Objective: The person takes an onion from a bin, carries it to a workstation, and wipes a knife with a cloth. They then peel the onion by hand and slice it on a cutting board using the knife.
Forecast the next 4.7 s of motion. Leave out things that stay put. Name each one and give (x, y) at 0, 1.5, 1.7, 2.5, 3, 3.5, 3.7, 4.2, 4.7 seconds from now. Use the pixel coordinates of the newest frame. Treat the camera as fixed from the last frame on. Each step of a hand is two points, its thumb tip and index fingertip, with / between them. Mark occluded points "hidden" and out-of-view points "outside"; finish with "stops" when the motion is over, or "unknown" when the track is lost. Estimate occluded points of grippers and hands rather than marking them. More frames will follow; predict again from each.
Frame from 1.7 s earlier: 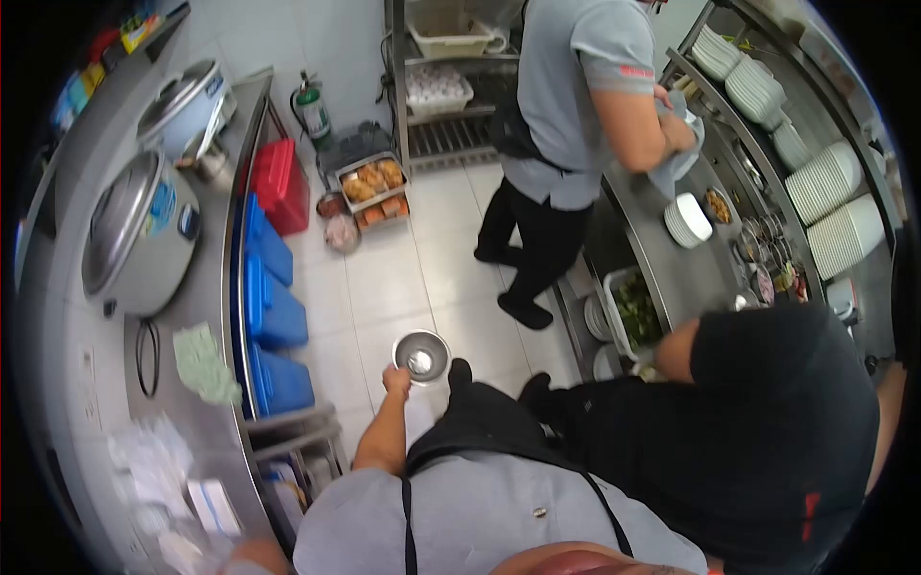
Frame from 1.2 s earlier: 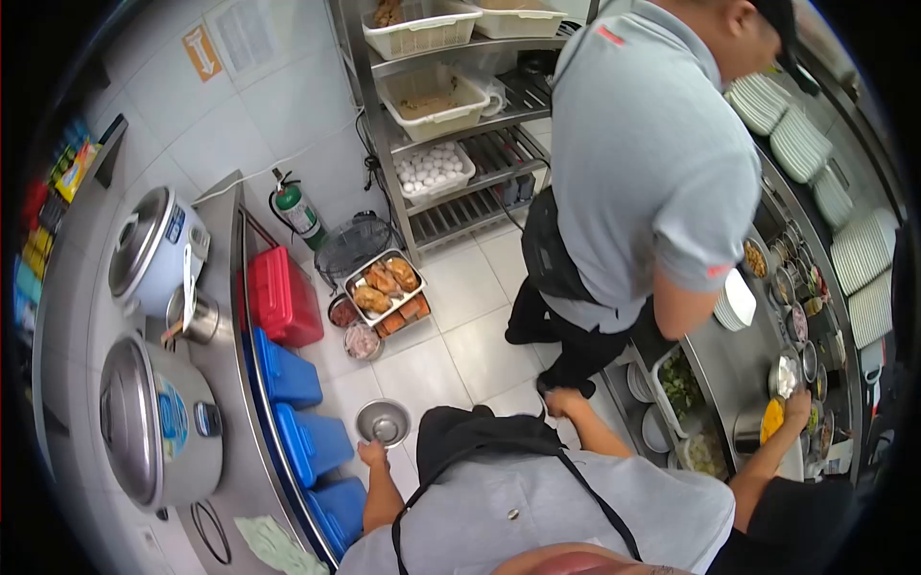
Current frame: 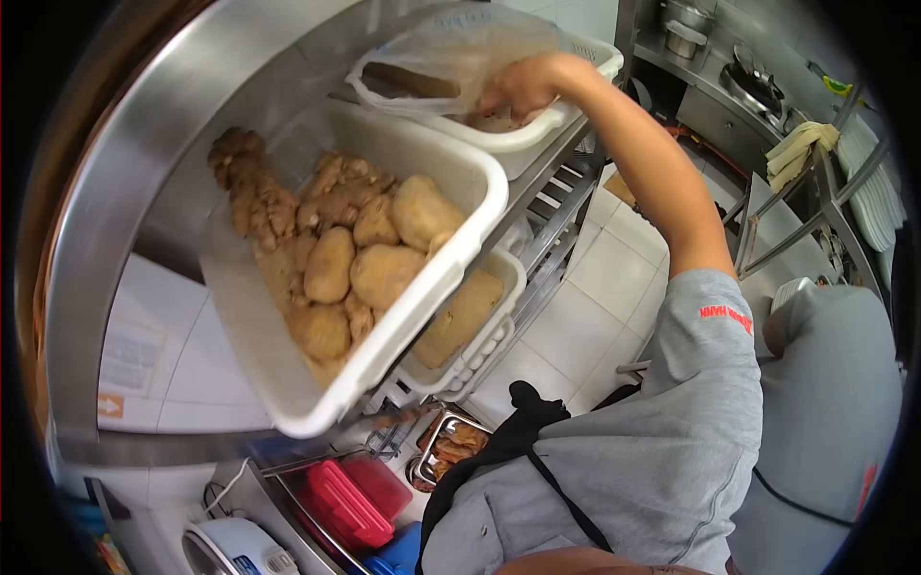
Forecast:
small steel bowl: hidden hidden (427, 511) (494, 496) (589, 530) (681, 525) (716, 520) (766, 527) (781, 543)

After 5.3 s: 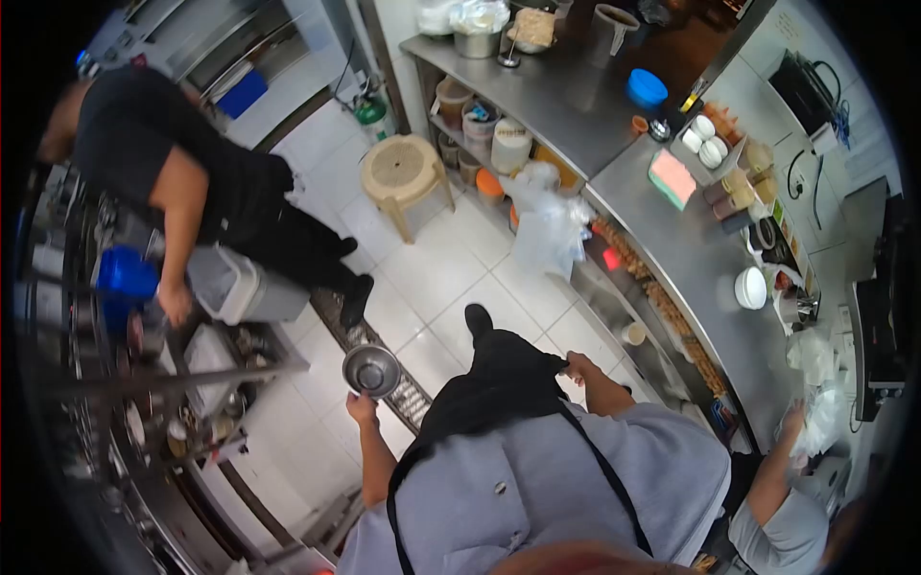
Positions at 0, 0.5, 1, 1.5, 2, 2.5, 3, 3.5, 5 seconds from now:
small steel bowl: (371, 371) (346, 238) (288, 156) (223, 183) (190, 180) (140, 181) (129, 177) stops
small red onion: hidden hidden hidden hidden hidden (207, 114) (144, 135) (137, 159) (121, 199)
yellow-handled knife: hidden hidden hidden (131, 153) (131, 153) (131, 153) (131, 153) (131, 153) (144, 133)
left hand: (368, 382)/(365, 383) (338, 239)/(339, 235) (275, 168)/(276, 170) (221, 184)/(223, 187) (189, 177)/(191, 178) (139, 175)/(141, 176) (140, 141)/(143, 144) (136, 157)/(134, 164) (119, 199)/(121, 204)
right hand: (560, 364)/(567, 360) (440, 174)/(447, 166) (370, 156)/(375, 153) (287, 130)/(289, 126) (261, 125)/(263, 123) (203, 117)/(206, 116) (144, 134)/(140, 139) (138, 141)/(132, 143) (146, 127)/(148, 128)

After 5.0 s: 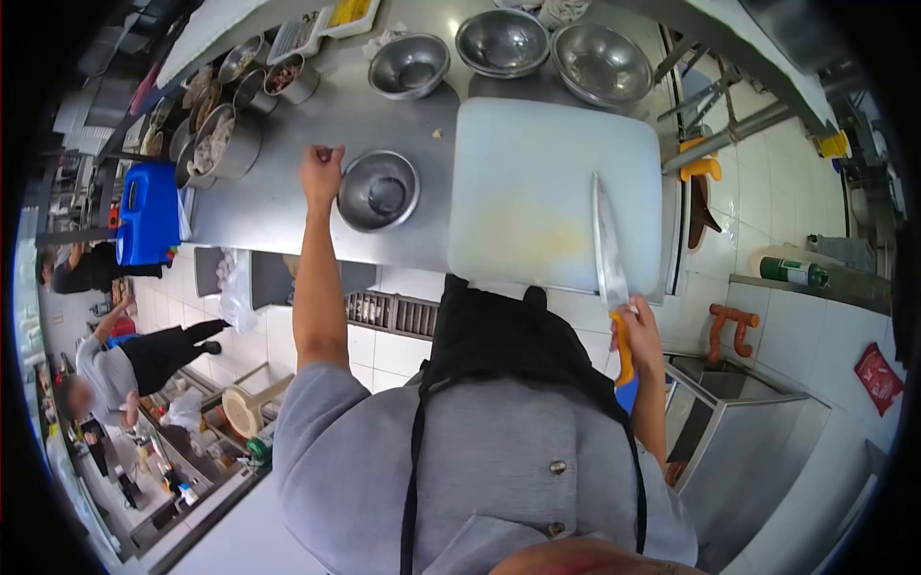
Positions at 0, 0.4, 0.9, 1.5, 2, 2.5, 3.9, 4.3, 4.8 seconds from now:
yellow-handled knife: (613, 280) (605, 301) (570, 299) (551, 287) (586, 282) (537, 278) (293, 289) (308, 275) (353, 286)
white cloth: (383, 40) (374, 53) (364, 68) (287, 165) (294, 219) (300, 224) (310, 430) (325, 440) (303, 413)
grey bin swing lid: (308, 263) (308, 263) (308, 263) (308, 263) (308, 263) (308, 263) (308, 263) (276, 272) (263, 282)
left hand: (341, 143)/(327, 147) (372, 64)/(367, 35) (366, 69)/(367, 58) (279, 165)/(277, 156) (283, 220)/(280, 210) (291, 224)/(289, 218) (299, 435)/(302, 429) (315, 446)/(319, 440) (297, 420)/(300, 408)
right hand: (620, 303)/(618, 302) (597, 316)/(624, 299) (558, 319)/(591, 292) (545, 309)/(565, 274) (580, 297)/(604, 268) (540, 303)/(553, 267) (294, 292)/(297, 290) (312, 281)/(305, 276) (377, 293)/(358, 285)

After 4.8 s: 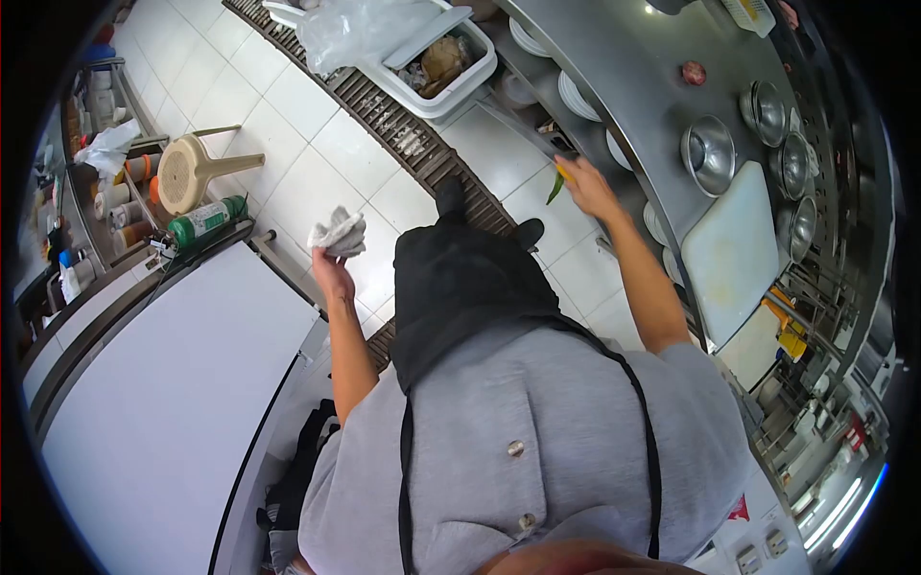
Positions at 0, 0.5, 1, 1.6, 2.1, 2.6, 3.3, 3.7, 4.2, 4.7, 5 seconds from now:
yellow-handled knife: (540, 144) (552, 176) (604, 219) (669, 228) (688, 323) (713, 346) (708, 305) (698, 306) (636, 268) (487, 97) (491, 129)
white cloth: (338, 233) (462, 143) (554, 123) (626, 153) (601, 37) (590, 31) (565, 46) (562, 44) (424, 132) (346, 272) (344, 242)
left hand: (320, 238)/(326, 220) (425, 162)/(459, 127) (565, 141)/(580, 117) (655, 174)/(671, 161) (641, 55)/(649, 42) (618, 66)/(621, 36) (601, 82)/(591, 57) (596, 80)/(583, 56) (433, 129)/(438, 111) (334, 266)/(343, 253) (329, 244)/(336, 225)
right hand: (573, 179)/(559, 153) (564, 214)/(570, 173) (607, 291)/(622, 264) (668, 277)/(660, 259) (668, 352)/(666, 346) (707, 355)/(715, 348) (698, 320)/(714, 306) (688, 326)/(706, 305) (638, 305)/(644, 270) (497, 110)/(496, 101) (510, 166)/(500, 142)

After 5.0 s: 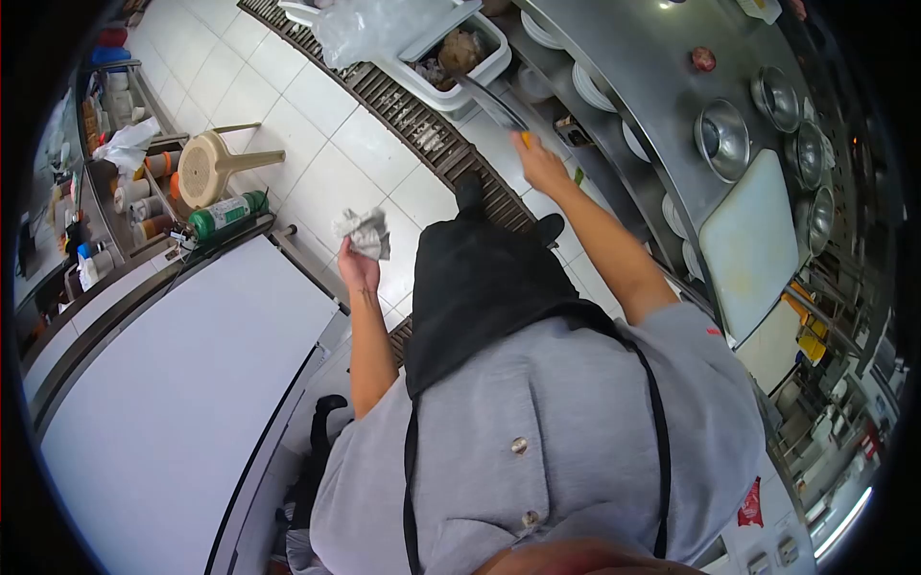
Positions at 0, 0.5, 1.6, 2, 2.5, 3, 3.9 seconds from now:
small red onion: (702, 59) (702, 59) (680, 50) (774, 195) (760, 238) (681, 200) (540, 127)
yellow-handled knife: (507, 119) (543, 148) (714, 331) (714, 333) (708, 340) (699, 331) (657, 297)
white cloth: (363, 231) (518, 107) (636, 43) stops
left hand: (346, 231)/(354, 213) (494, 116)/(512, 93) (704, 54)/(697, 34) (771, 210)/(783, 196) (759, 253)/(772, 236) (691, 214)/(693, 190) (552, 132)/(544, 109)
right hand: (526, 156)/(516, 132) (563, 219)/(568, 178) (686, 363)/(697, 352) (698, 352)/(702, 349) (702, 351)/(701, 351) (693, 344)/(687, 348) (654, 316)/(647, 317)

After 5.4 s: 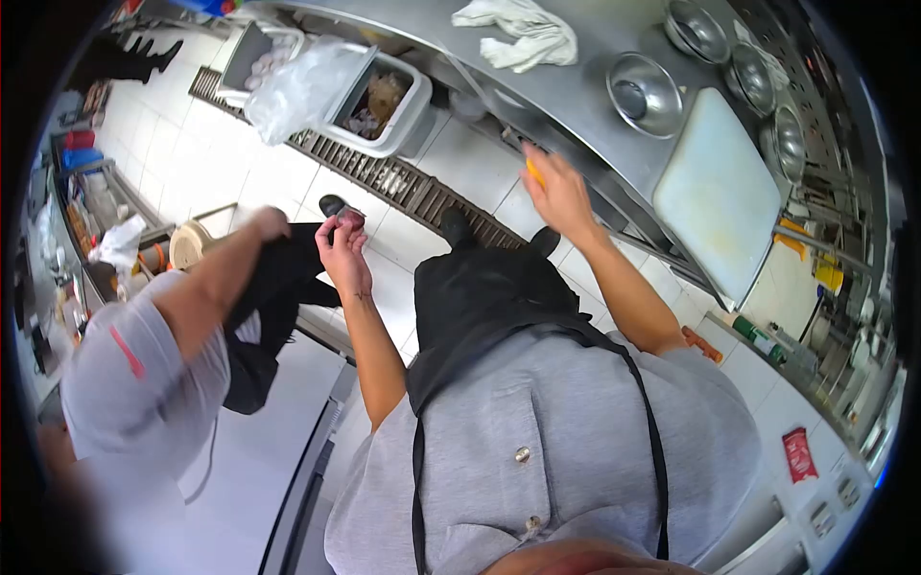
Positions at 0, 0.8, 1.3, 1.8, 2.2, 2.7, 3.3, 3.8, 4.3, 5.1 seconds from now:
small red onion: (350, 220) (410, 159) (502, 148) (699, 208) (688, 205) (691, 206) (690, 190) (692, 193) (702, 210) (695, 208)
yellow-handled knife: (518, 144) (563, 115) (629, 233) (709, 282) (694, 264) (692, 273) (700, 214) (696, 200) (707, 212) (710, 224)
left hand: (345, 219)/(335, 213) (408, 152)/(397, 143) (496, 148)/(482, 126) (702, 220)/(704, 193) (693, 213)/(691, 188) (695, 215)/(693, 192) (692, 200)/(693, 177) (688, 202)/(702, 177) (695, 216)/(714, 203) (694, 215)/(702, 198)
right hand: (525, 171)/(524, 142) (582, 141)/(573, 126) (641, 276)/(642, 263) (698, 311)/(705, 307) (685, 298)/(692, 296) (683, 311)/(691, 309) (692, 240)/(697, 234) (685, 217)/(692, 214) (699, 232)/(701, 229) (701, 249)/(708, 248)

